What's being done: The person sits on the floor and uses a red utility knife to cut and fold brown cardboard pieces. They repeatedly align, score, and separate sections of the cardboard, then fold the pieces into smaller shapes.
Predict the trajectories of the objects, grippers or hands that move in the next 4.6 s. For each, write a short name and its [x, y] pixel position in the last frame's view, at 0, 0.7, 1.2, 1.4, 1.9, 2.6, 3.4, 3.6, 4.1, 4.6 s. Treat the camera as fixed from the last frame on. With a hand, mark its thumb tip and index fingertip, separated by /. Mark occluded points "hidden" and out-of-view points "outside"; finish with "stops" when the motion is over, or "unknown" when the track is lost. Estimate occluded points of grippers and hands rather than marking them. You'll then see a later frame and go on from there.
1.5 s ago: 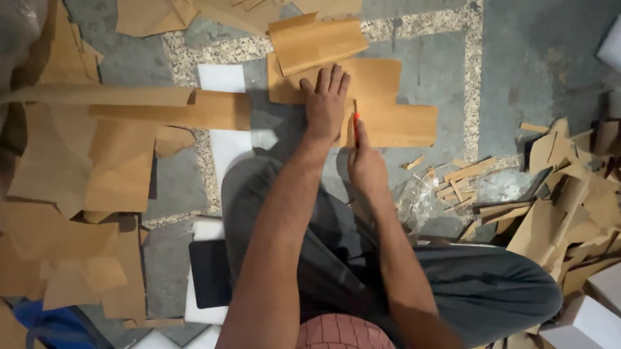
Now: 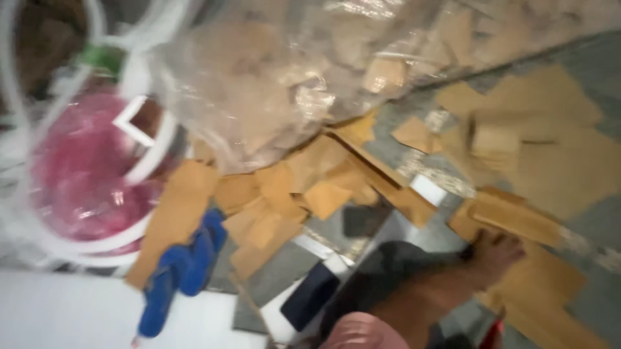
red utility knife: hidden [499, 249] [500, 243] [494, 252] [472, 289] [455, 314] [462, 327] [462, 327] [462, 327] [465, 319]
L-shaped brown cardboard piece: [543, 305] [543, 305] [543, 305] [543, 305] [543, 305] [543, 305] [532, 298] [598, 306] [522, 157] [487, 141]
left hand: [433, 243]/[456, 211] [473, 249]/[490, 228] [474, 249]/[489, 228] [471, 245]/[491, 228] [468, 250]/[491, 229] [455, 269]/[493, 229] [455, 266]/[497, 226] stops

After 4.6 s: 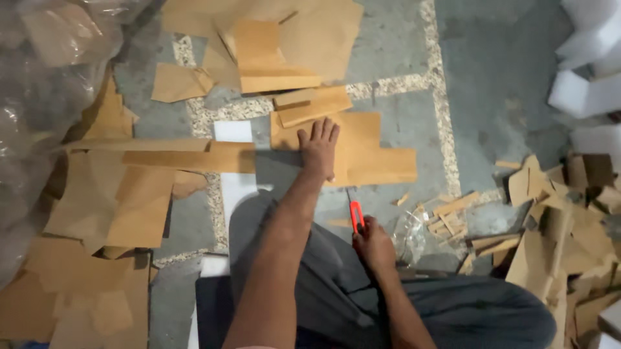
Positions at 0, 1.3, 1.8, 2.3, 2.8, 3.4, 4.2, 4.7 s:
red utility knife: [357, 217] [344, 144] [350, 193] [353, 209] [362, 218] stops
L-shaped brown cardboard piece: [374, 157] [374, 157] [374, 157] [374, 157] [381, 151] [387, 146] [384, 155] [420, 123]
left hand: [327, 178]/[334, 126] [329, 154]/[333, 124] [328, 171]/[337, 121] stops
right hand: [357, 234]/[366, 219] [344, 164]/[347, 135] [343, 217]/[353, 186] [360, 229]/[359, 206] [400, 154]/[410, 149] [413, 141]/[416, 138] [409, 162]/[412, 160] [427, 158]/[428, 153]

